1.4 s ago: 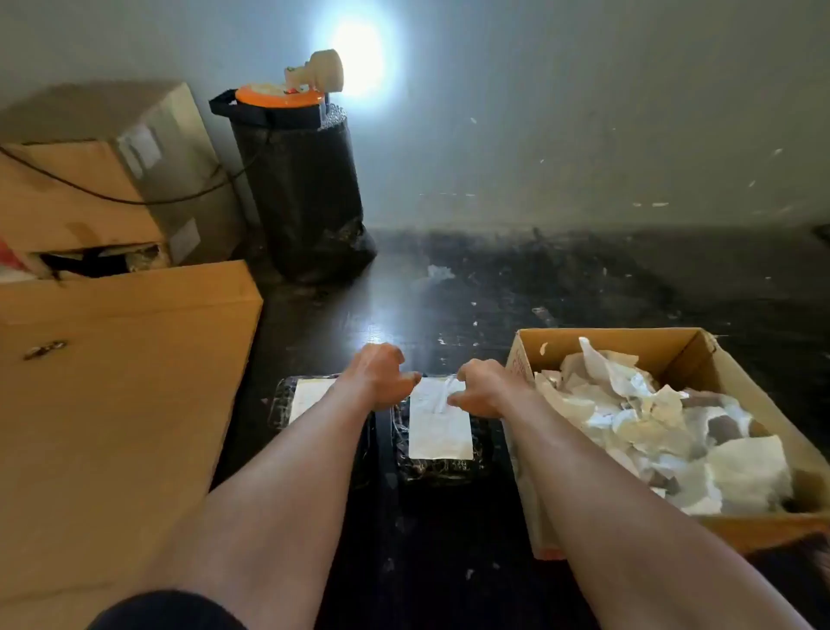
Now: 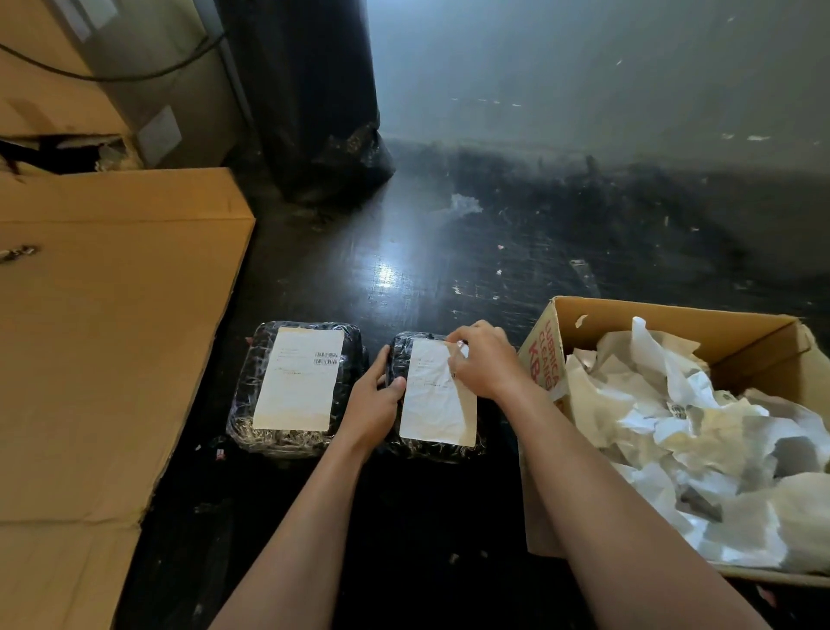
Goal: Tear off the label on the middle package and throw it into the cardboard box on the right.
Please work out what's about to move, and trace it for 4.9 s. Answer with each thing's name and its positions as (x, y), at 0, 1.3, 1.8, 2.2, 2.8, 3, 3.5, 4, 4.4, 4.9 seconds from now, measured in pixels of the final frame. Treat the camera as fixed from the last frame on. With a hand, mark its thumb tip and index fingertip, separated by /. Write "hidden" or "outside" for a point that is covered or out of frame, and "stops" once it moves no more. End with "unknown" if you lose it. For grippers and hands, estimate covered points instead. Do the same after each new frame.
white paper shipping label: (438, 392) (437, 394) (440, 398) (438, 399) (438, 402) (439, 404) (439, 407) stops
right hand: (454, 354)/(446, 340) (433, 343)/(430, 345) (432, 345)/(430, 349) (432, 346)/(432, 347) (427, 356)/(428, 356) (426, 361)/(427, 357) (429, 363)/(428, 357) (436, 371)/(435, 365) (446, 369)/(442, 364) (443, 370)/(442, 363)

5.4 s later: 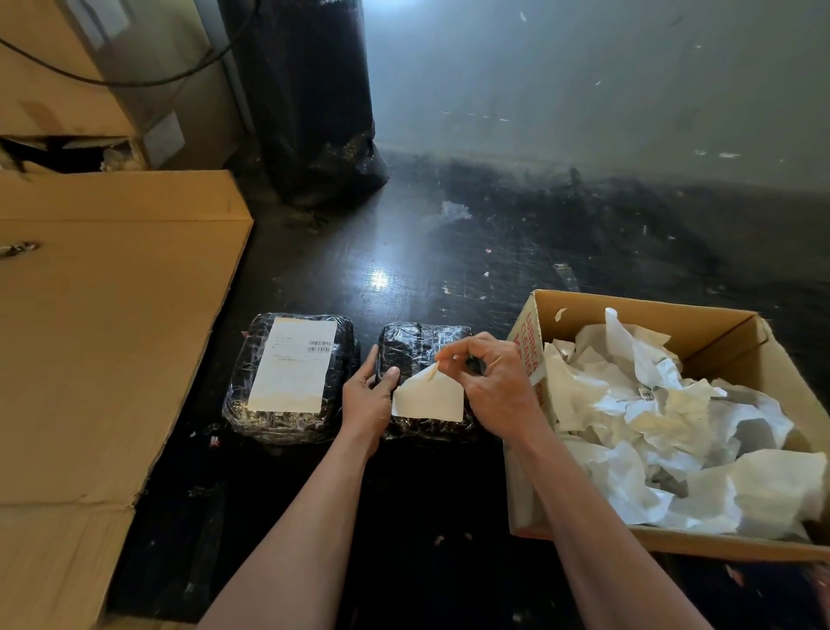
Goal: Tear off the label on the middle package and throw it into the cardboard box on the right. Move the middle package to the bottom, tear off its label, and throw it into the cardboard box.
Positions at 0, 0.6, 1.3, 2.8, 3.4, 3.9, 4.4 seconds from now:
white paper shipping label: (428, 395) (430, 396) (443, 349) (649, 440) (636, 420) (650, 496) (650, 496)
left hand: (399, 369)/(376, 346) (400, 369)/(378, 348) (397, 369)/(377, 352) (574, 405)/(544, 355) (573, 406)/(548, 365) (572, 406)/(543, 366) (501, 374)/(485, 353)
right hand: (437, 363)/(434, 356) (431, 361)/(430, 350) (457, 324)/(453, 315) (687, 443)/(688, 434) (679, 446)/(698, 445) (682, 441)/(675, 414) (570, 387)/(565, 365)

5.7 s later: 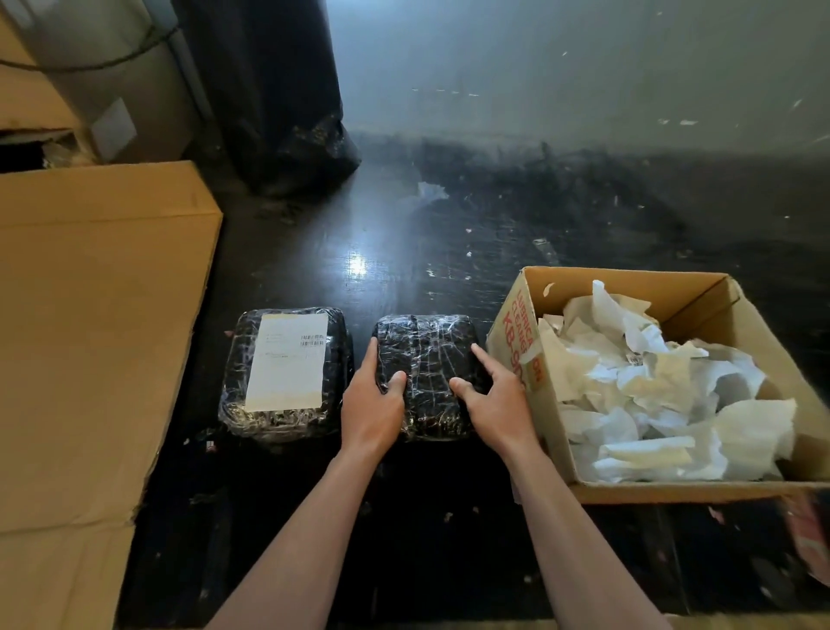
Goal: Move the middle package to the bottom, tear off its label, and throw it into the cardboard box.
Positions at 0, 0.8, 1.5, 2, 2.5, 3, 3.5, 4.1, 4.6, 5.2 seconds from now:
black plastic-wrapped package: (427, 374) (426, 520) (431, 531) stops
left hand: (400, 370)/(371, 336) (400, 539)/(371, 486) (399, 394)/(379, 368) (388, 381)/(380, 349) (391, 373)/(379, 341) (392, 368)/(380, 346) (394, 363)/(379, 343) stops
right hand: (453, 380)/(473, 342) (466, 564)/(479, 495) (448, 406)/(459, 376) (459, 388)/(460, 366) (448, 338)/(443, 329) (444, 330)/(436, 331) (435, 330)/(429, 329) (431, 332)/(428, 332) (430, 336)/(428, 331) (426, 334)/(429, 313)

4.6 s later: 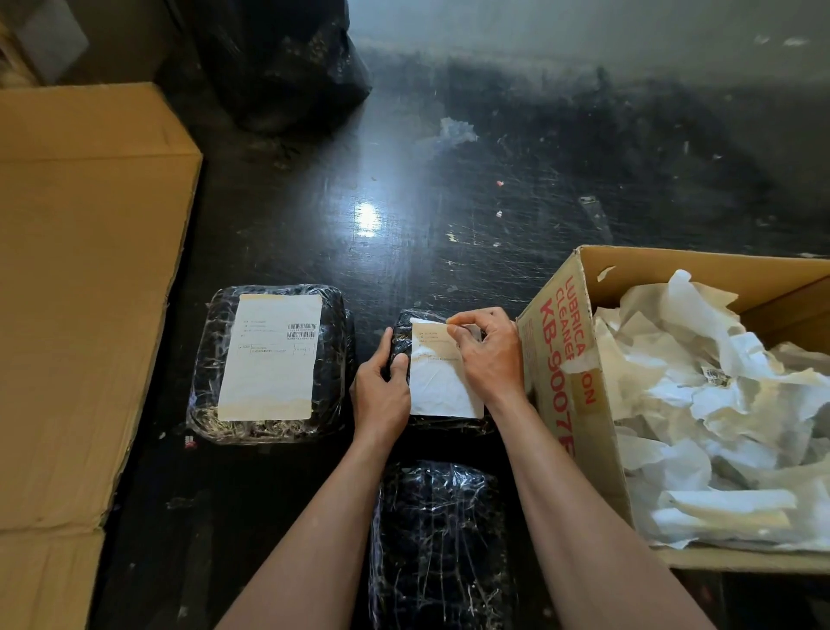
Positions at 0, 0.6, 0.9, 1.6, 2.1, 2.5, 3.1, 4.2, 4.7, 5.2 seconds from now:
white paper shipping label: (445, 369) (445, 371) (445, 371) (445, 376) (445, 381) (446, 384) (447, 381) (446, 393) stops
left hand: (401, 353)/(390, 327) (403, 354)/(387, 324) (403, 354)/(388, 324) (405, 354)/(391, 326) (404, 353)/(390, 326) (404, 354)/(390, 326) (407, 359)/(392, 331) (410, 357)/(392, 330) (409, 358)/(392, 329) (412, 368)/(388, 339)
right hand: (448, 324)/(447, 322) (443, 323)/(448, 297) (433, 321)/(433, 322) (437, 335)/(440, 331) (439, 343)/(442, 339) (441, 344)/(443, 343) (443, 339)/(445, 338) (448, 361)/(450, 358) (450, 353)/(453, 352) (448, 353)/(448, 351)

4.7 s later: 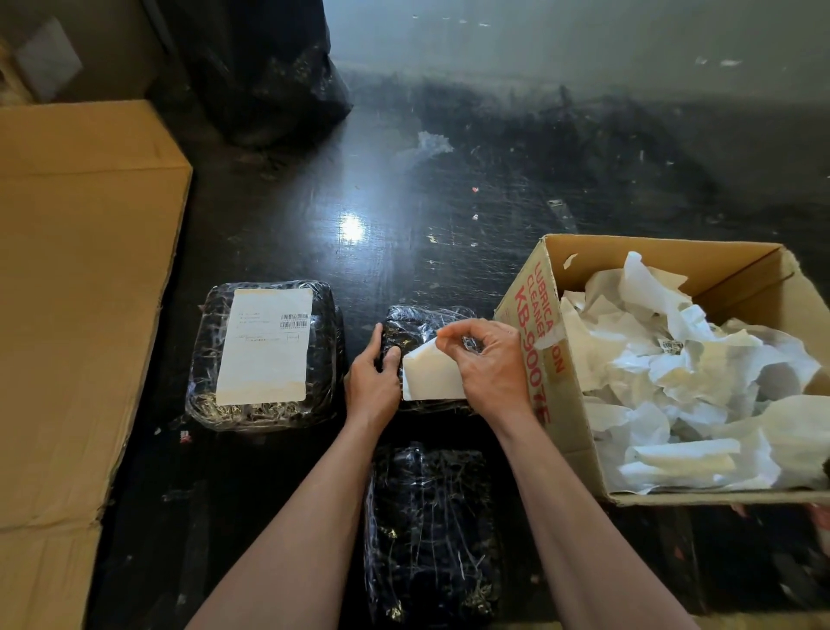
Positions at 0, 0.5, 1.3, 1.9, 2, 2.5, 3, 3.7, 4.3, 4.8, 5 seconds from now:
white paper shipping label: (433, 372) (434, 374) (439, 381) (440, 381) (442, 381) (459, 320) (552, 290) (749, 343) (694, 382) (709, 403) (709, 403)
left hand: (396, 347)/(379, 322) (399, 356)/(376, 331) (400, 355)/(377, 329) (402, 353)/(377, 327) (401, 354)/(377, 331) (400, 353)/(379, 333) (425, 336)/(396, 310) (590, 362)/(566, 315) (591, 366)/(574, 325) (594, 368)/(566, 319) (596, 369)/(573, 332)
right hand: (434, 336)/(436, 334) (431, 335)/(431, 332) (449, 357)/(447, 348) (448, 357)/(446, 349) (450, 360)/(447, 353) (483, 291)/(482, 263) (591, 272)/(594, 268) (829, 361)/outside (746, 383)/(745, 384) (758, 386)/(746, 373) (706, 386)/(694, 369)

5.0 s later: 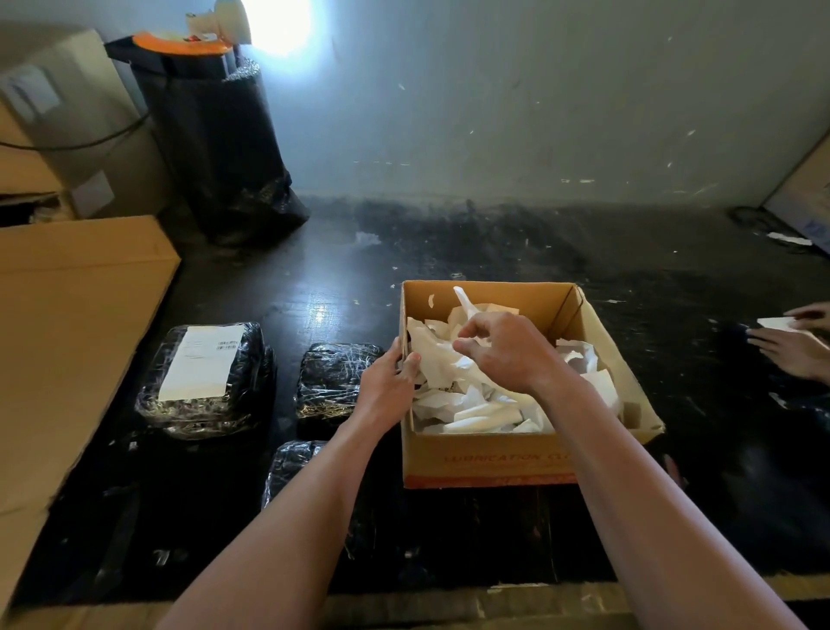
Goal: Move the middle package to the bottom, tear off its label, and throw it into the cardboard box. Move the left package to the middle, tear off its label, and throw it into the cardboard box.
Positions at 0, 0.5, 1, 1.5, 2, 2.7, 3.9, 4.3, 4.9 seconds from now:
smaller black plastic-wrapped package: (337, 381) (337, 381) (340, 377) (341, 377) (319, 393) (320, 490) stops
left hand: (414, 352)/(408, 334) (332, 357)/(323, 360) (312, 381)/(300, 370) (312, 382)/(297, 361) (284, 399)/(263, 372) (272, 507)/(257, 462) (146, 376)/(143, 365) (160, 378)/(163, 355) (162, 372)/(164, 341)
right hand: (453, 342)/(455, 337) (332, 344)/(351, 342) (352, 378)/(376, 368) (351, 378)/(379, 361) (331, 391)/(363, 365) (334, 509)/(367, 461) (210, 371)/(240, 366) (218, 364)/(236, 354) (221, 362)/(245, 334)

